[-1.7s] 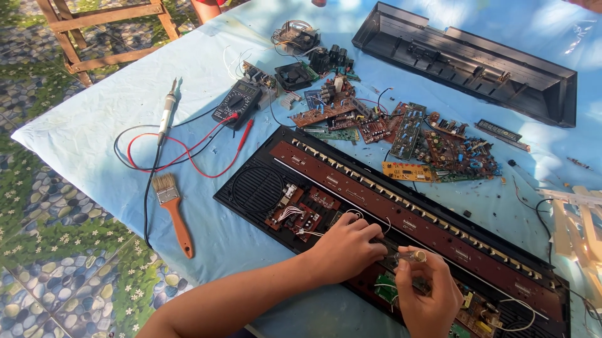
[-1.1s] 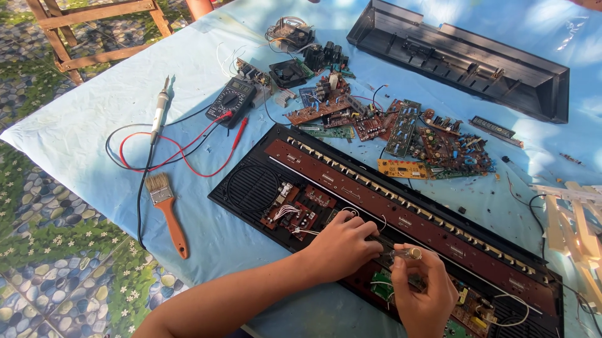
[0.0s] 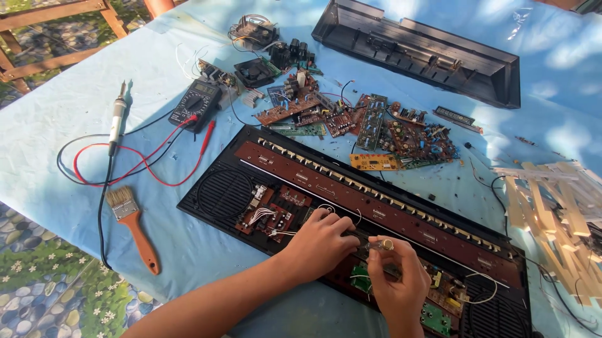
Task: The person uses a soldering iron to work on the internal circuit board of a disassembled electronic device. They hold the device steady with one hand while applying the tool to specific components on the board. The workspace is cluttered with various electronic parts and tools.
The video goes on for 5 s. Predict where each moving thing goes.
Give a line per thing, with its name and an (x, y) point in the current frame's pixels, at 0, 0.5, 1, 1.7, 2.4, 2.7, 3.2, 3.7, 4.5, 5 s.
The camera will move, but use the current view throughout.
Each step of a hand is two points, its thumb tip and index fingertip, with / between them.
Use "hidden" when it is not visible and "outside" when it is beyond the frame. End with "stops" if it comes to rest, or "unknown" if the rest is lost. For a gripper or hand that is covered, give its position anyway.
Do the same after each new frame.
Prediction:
clear-handled screwdriver with brass cap: (378, 245) (375, 245) (376, 244) (379, 245) (390, 240) (390, 240) (395, 243) (387, 248) (390, 239) (384, 238)
right hand: (374, 255)/(379, 238) (373, 249)/(372, 240) (371, 248)/(372, 239) (370, 247)/(379, 243) (385, 243)/(387, 229) (389, 244)/(387, 229) (389, 244)/(392, 235) (378, 244)/(388, 238) (385, 242)/(386, 224) (380, 243)/(381, 230)

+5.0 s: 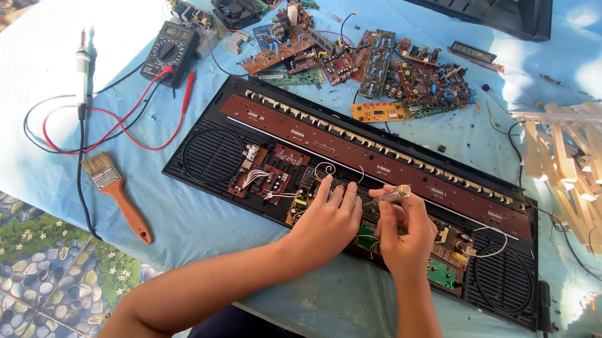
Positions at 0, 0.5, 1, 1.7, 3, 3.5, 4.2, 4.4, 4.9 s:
left hand: (351, 214)/(358, 199) (348, 208)/(349, 209) (366, 209)/(353, 208) (356, 205)/(349, 204) (347, 206)/(349, 209) stops
right hand: (385, 201)/(387, 187) (391, 202)/(384, 190) (380, 205)/(379, 189) (378, 203)/(385, 195) (378, 205)/(379, 203) (379, 205)/(377, 198) stops

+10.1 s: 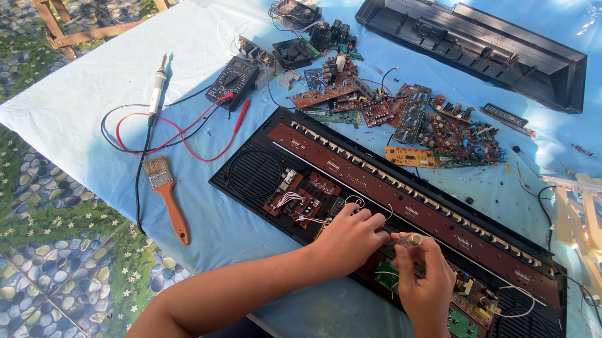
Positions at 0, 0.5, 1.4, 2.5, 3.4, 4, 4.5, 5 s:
clear-handled screwdriver with brass cap: (406, 240) (405, 240) (402, 242) (410, 239) (420, 245) (429, 237) (426, 240) (420, 247)
right hand: (401, 247)/(400, 239) (399, 247)/(400, 239) (398, 248)/(398, 239) (405, 246)/(403, 237) (411, 242)/(417, 238) (423, 240)/(420, 226) (414, 241)/(416, 232) (405, 242)/(418, 247)

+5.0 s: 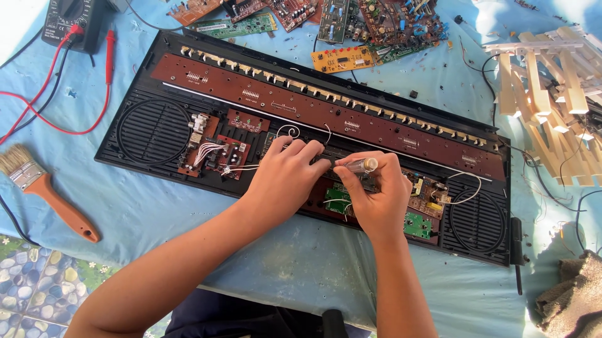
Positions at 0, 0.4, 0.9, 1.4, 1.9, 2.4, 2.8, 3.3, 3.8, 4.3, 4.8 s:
clear-handled screwdriver with brass cap: (357, 166) (365, 158) (366, 152) (358, 156) (345, 172) (358, 156) (344, 166) (337, 173) (348, 163) stops
right hand: (340, 165)/(355, 167) (351, 157)/(356, 158) (357, 159)/(351, 143) (347, 162)/(346, 150) (338, 169)/(337, 161) (349, 161)/(345, 146) (337, 170)/(340, 148) (327, 177)/(331, 163) (337, 169)/(337, 163) (341, 167)/(337, 150) (340, 166)/(335, 152)

